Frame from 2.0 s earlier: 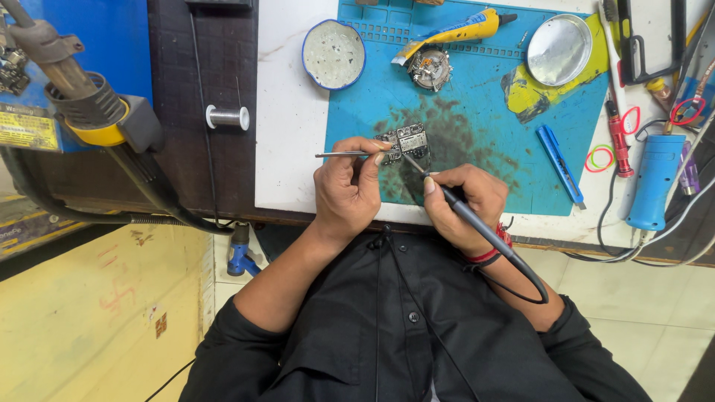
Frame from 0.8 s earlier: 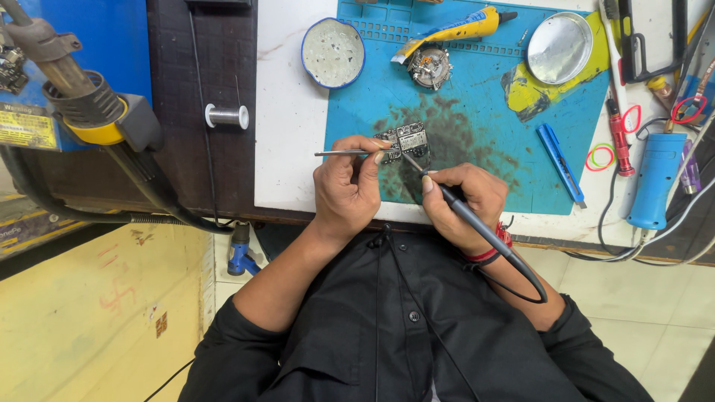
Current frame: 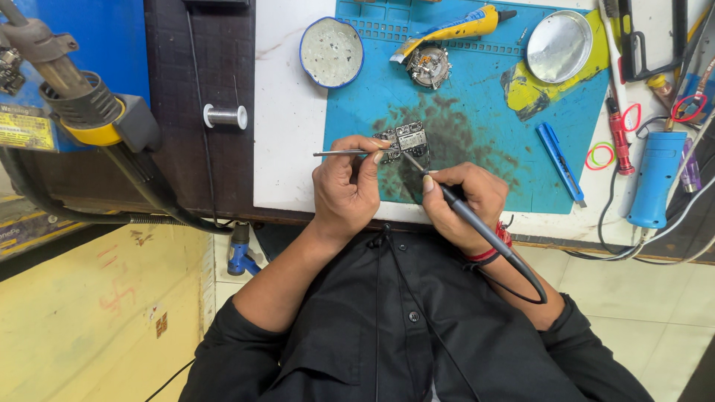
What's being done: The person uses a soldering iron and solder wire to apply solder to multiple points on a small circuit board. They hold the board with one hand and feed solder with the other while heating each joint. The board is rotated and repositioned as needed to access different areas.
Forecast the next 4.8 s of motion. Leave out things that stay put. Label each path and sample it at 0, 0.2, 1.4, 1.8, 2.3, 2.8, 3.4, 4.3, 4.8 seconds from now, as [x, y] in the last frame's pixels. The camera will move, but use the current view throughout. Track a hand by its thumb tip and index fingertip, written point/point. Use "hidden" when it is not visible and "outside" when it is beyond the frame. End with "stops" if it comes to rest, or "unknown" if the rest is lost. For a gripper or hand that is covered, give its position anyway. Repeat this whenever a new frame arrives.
grey soldering iron: [464, 209] [463, 209] [462, 211] [461, 211] [459, 212] [455, 207] [420, 186] [467, 210] [464, 209]
right hand: [428, 180]/[433, 176] [429, 180]/[435, 177] [427, 181]/[433, 179] [427, 182]/[433, 180] [422, 183]/[429, 182] [424, 174]/[428, 157] [399, 170]/[403, 129] [440, 180]/[446, 178] [435, 179]/[441, 181]

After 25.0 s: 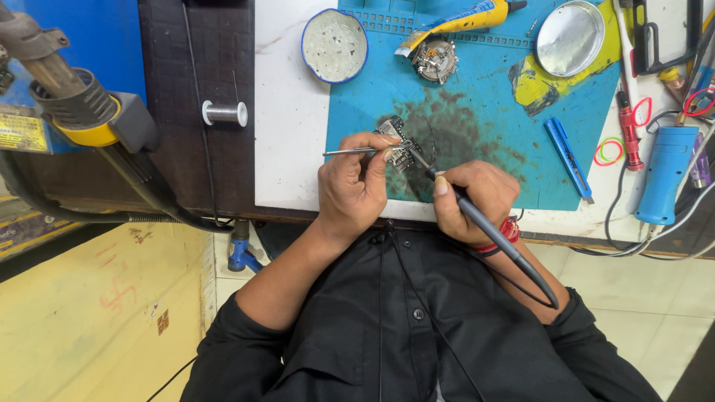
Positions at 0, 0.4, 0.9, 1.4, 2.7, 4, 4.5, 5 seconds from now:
grey soldering iron: [468, 208] [473, 205] [474, 207] [473, 205] [482, 196] stops

